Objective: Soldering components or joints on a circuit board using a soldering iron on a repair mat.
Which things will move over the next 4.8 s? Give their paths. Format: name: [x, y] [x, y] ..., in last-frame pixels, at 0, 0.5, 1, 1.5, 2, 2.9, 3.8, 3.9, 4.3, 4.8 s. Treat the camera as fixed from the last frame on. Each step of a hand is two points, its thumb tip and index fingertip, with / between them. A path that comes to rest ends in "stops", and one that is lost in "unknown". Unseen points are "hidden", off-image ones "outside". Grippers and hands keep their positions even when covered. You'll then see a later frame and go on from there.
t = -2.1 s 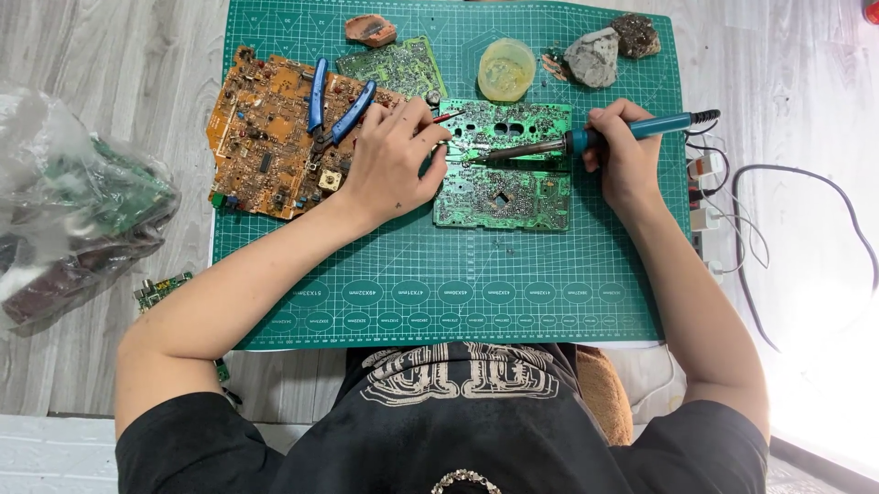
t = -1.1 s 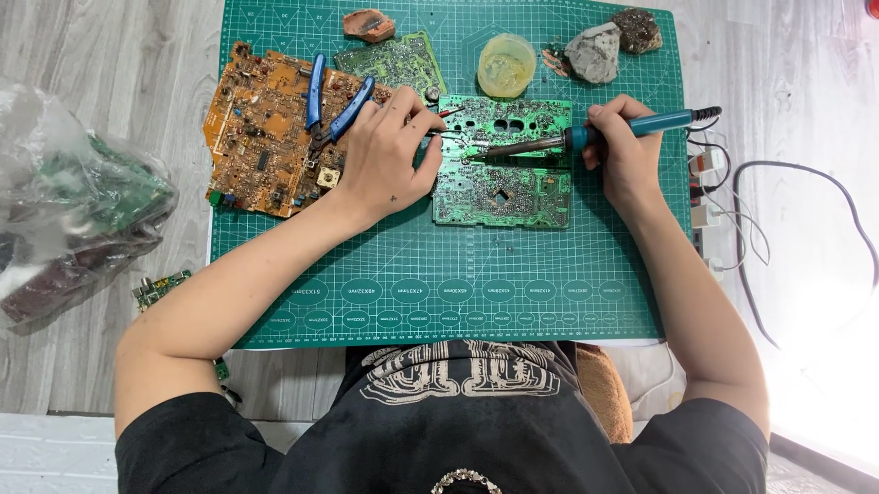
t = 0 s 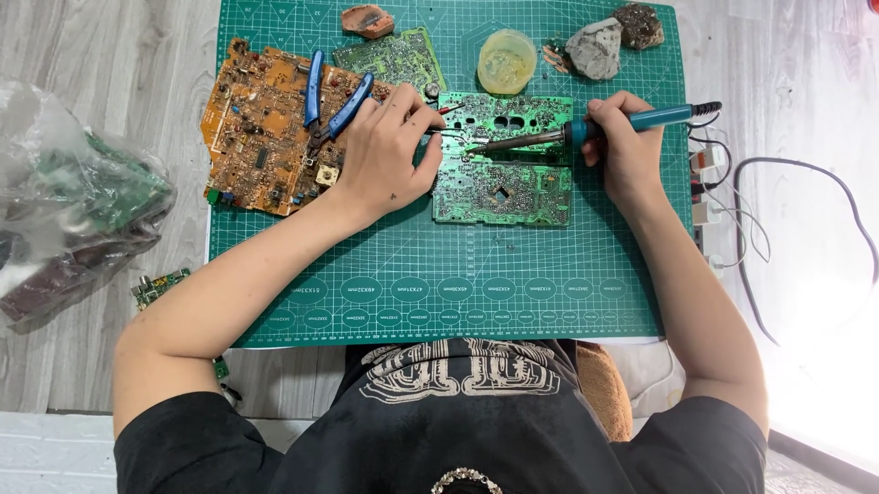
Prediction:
left hand: [438, 133]/[436, 126] [438, 135]/[436, 128] [435, 148]/[431, 146] [439, 147]/[433, 148] [440, 145]/[435, 144] stops

